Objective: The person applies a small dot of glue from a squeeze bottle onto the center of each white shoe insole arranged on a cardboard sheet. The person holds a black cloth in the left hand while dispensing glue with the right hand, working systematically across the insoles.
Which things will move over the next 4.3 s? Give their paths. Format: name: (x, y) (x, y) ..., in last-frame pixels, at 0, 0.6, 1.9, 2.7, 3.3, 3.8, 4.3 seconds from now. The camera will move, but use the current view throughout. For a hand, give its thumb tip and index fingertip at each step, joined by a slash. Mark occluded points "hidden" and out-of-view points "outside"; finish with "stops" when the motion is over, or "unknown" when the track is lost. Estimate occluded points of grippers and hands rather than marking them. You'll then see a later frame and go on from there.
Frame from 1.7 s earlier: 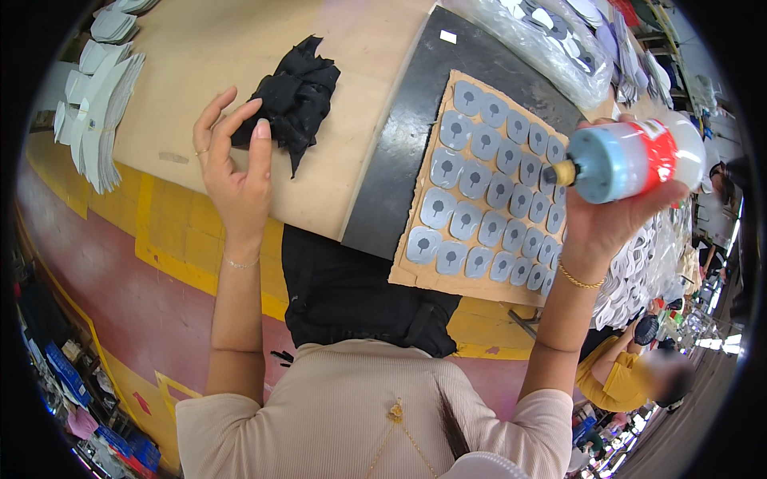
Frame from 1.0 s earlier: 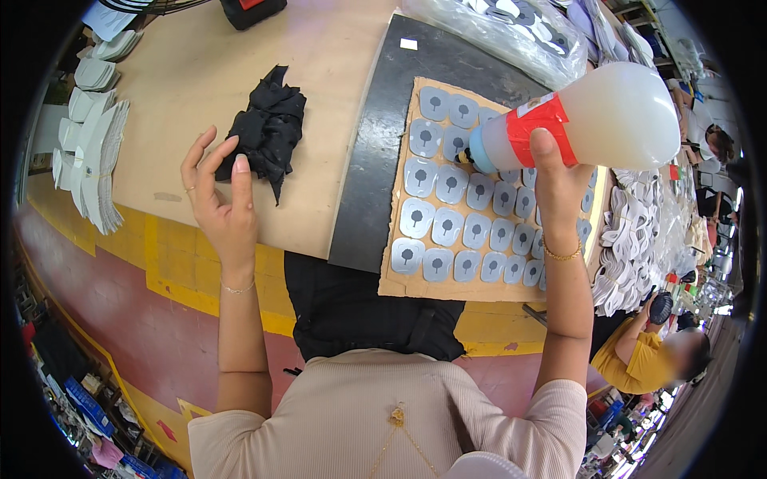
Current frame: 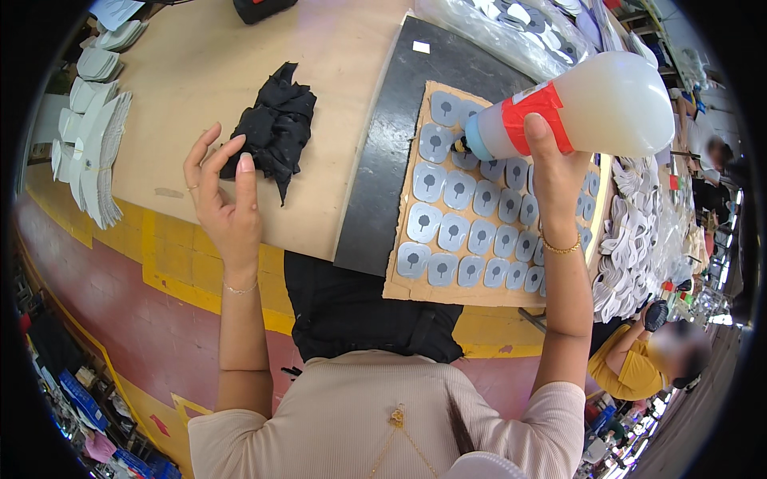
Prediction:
translucent glue bottle with red label and blue cap: (573, 115) (585, 106) (585, 102) (707, 199) (591, 141) (632, 150) (594, 139)
right hand: (526, 113)/(541, 92) (528, 100)/(551, 84) (516, 104)/(549, 81) (719, 228)/(709, 148) (557, 135)/(563, 118) (655, 154)/(615, 122) (550, 137)/(567, 116)

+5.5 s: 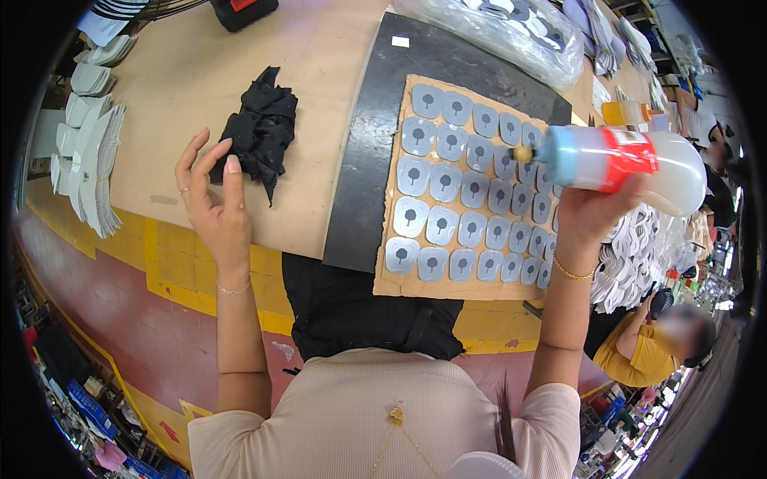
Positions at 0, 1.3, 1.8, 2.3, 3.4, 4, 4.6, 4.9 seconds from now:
translucent glue bottle with red label and blue cap: (629, 162) (598, 135) (634, 142) (612, 146) (601, 150) (620, 172) (628, 168) (618, 170)
right hand: (639, 174)/(620, 132) (553, 127)/(574, 110) (636, 140)/(624, 111) (577, 133)/(589, 123) (559, 149)/(577, 130) (607, 168)/(609, 148) (637, 169)/(621, 143) (593, 160)/(601, 148)

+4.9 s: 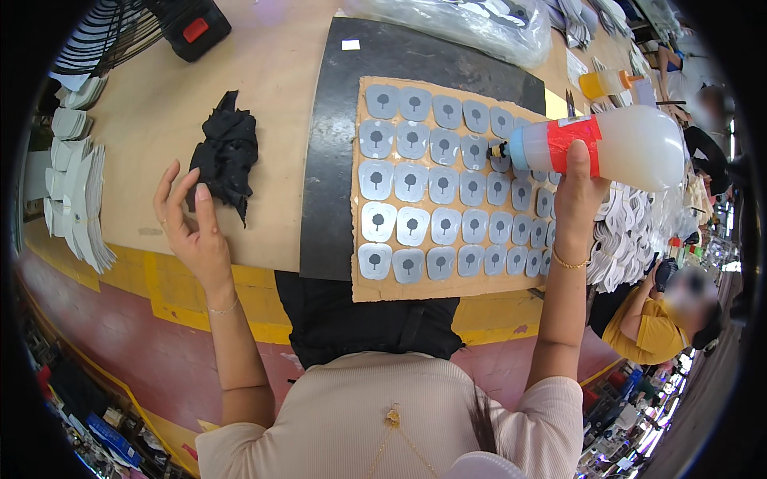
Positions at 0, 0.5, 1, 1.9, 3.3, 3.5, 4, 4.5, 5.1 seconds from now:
translucent glue bottle with red label and blue cap: (599, 145) (608, 145) (602, 159) (601, 138) (601, 143) (607, 145) (614, 153) (608, 146) (616, 151)
right hand: (571, 138)/(580, 124) (609, 146)/(601, 120) (574, 154)/(589, 139) (564, 134)/(579, 115) (566, 134)/(584, 120) (583, 138)/(595, 120) (598, 144)/(607, 131) (589, 137)/(600, 125) (591, 138)/(602, 132)

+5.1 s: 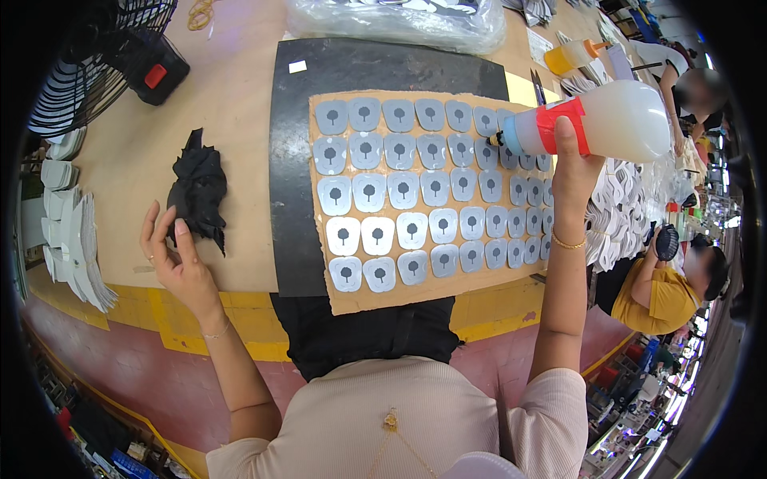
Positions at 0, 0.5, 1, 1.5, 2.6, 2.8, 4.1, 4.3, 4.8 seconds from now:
translucent glue bottle with red label and blue cap: (587, 125) (603, 136) (577, 129) (617, 159) (601, 148) (595, 144) (628, 167) (624, 166) (635, 173)
right hand: (557, 115)/(570, 107) (591, 129)/(594, 112) (551, 126)/(566, 110) (614, 154)/(613, 134) (574, 138)/(588, 127) (566, 134)/(578, 125) (607, 153)/(612, 148) (604, 154)/(608, 149) (621, 164)/(625, 152)

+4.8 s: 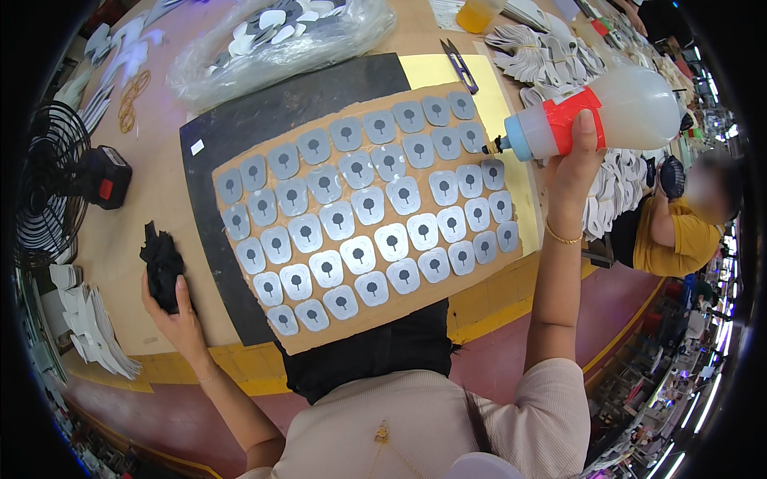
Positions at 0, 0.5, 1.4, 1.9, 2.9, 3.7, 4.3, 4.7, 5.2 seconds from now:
translucent glue bottle with red label and blue cap: (594, 115) (547, 113) (548, 107) (657, 113) (578, 81) (587, 97) (562, 99) (612, 116) (625, 116)
right hand: (569, 110)/(576, 93) (505, 120)/(528, 96) (523, 113)/(528, 83) (655, 116)/(623, 66) (509, 79)/(534, 57) (538, 94)/(551, 75) (512, 99)/(528, 82) (567, 100)/(596, 84) (580, 99)/(605, 83)

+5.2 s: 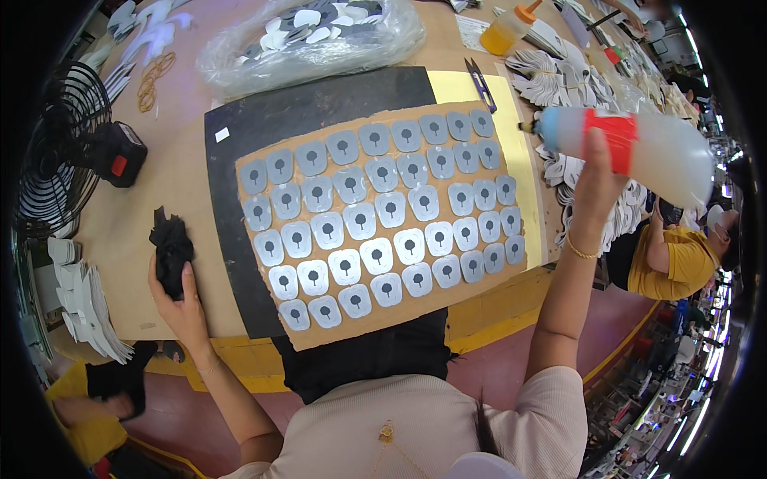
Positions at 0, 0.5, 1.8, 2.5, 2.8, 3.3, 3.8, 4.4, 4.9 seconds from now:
translucent glue bottle with red label and blue cap: (630, 145) (579, 124) (569, 121) (621, 139) (579, 123) (599, 128) (639, 162) (554, 115) (558, 118)
right hand: (591, 127)/(615, 113) (530, 121)/(549, 111) (519, 125)/(541, 108) (608, 132)/(609, 116) (541, 121)/(554, 111) (584, 127)/(579, 111) (661, 175)/(622, 131) (500, 126)/(522, 104) (506, 128)/(528, 106)

